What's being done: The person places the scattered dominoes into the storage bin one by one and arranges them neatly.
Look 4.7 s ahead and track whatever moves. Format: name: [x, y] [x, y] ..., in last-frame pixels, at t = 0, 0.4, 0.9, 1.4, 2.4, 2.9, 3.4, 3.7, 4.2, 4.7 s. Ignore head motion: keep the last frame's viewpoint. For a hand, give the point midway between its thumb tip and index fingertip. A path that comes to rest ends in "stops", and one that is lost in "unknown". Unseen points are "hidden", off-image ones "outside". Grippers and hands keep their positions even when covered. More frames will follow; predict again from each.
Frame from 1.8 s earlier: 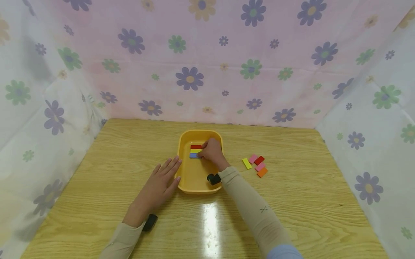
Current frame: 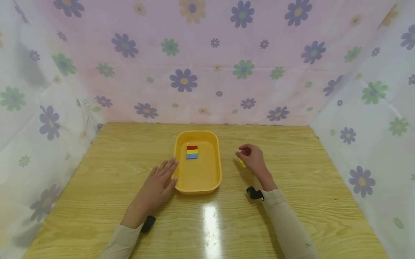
yellow domino: [242, 163] [242, 163] [243, 162] [243, 162] [239, 161] [239, 161] [236, 162] [237, 159] [232, 161] [226, 163]
right hand: [233, 151] [238, 158] [240, 165] [238, 165] [237, 164] [235, 163] [234, 163] [234, 161] [230, 161] [227, 162]

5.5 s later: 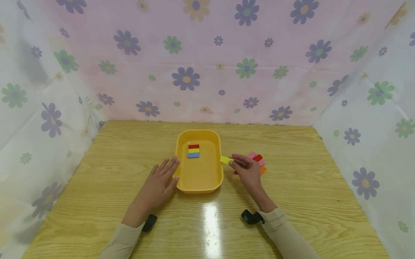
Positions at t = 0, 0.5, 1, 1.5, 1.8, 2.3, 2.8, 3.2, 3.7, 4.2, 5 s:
yellow domino: [226, 160] [217, 158] [207, 148] [198, 139] [193, 145] [193, 159] stops
right hand: [227, 158] [219, 154] [208, 145] [198, 137] [193, 141] [195, 158] [193, 157] [193, 157] [195, 155] [203, 138] [236, 151]

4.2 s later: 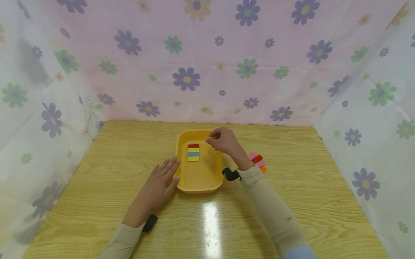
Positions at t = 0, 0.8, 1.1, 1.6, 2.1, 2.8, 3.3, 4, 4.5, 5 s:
orange domino: [263, 170] [263, 170] [263, 170] [261, 172] [261, 174] [259, 176] [260, 175] [259, 176] [256, 177] [256, 173]
right hand: [203, 139] [236, 151] [246, 157] [257, 169] [257, 173] [256, 176] [257, 176] [256, 177] [253, 178] [252, 175]

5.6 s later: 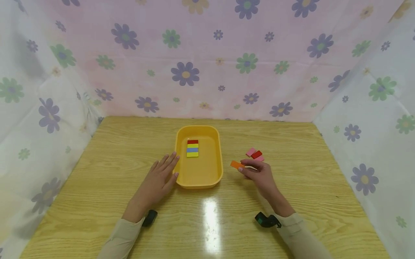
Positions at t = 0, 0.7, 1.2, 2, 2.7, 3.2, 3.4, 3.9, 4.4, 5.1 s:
orange domino: [237, 165] [216, 156] [204, 145] [196, 134] [192, 144] [195, 161] [193, 161] stops
right hand: [236, 166] [218, 153] [206, 143] [197, 132] [191, 141] [194, 157] [194, 159] [192, 158] [191, 158] [194, 151]

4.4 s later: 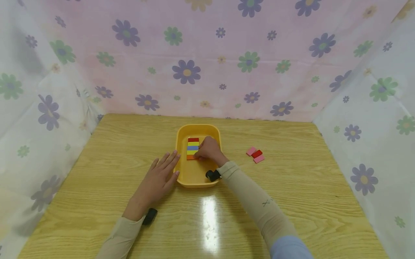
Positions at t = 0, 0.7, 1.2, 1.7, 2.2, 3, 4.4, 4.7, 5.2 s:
right hand: [192, 157] [195, 150] [212, 134] [239, 141] [250, 152] [256, 161] [256, 163] [255, 165] [253, 168]

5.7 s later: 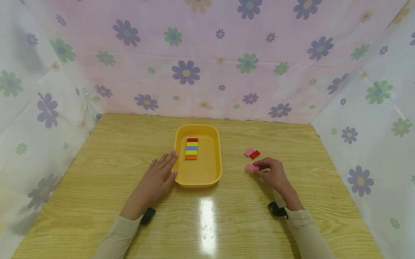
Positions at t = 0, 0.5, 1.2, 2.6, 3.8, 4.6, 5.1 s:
pink domino: [252, 168] [245, 170] [233, 171] [194, 148] [192, 162] stops
right hand: [249, 169] [242, 171] [230, 171] [193, 145] [193, 160] [191, 161] [193, 146]

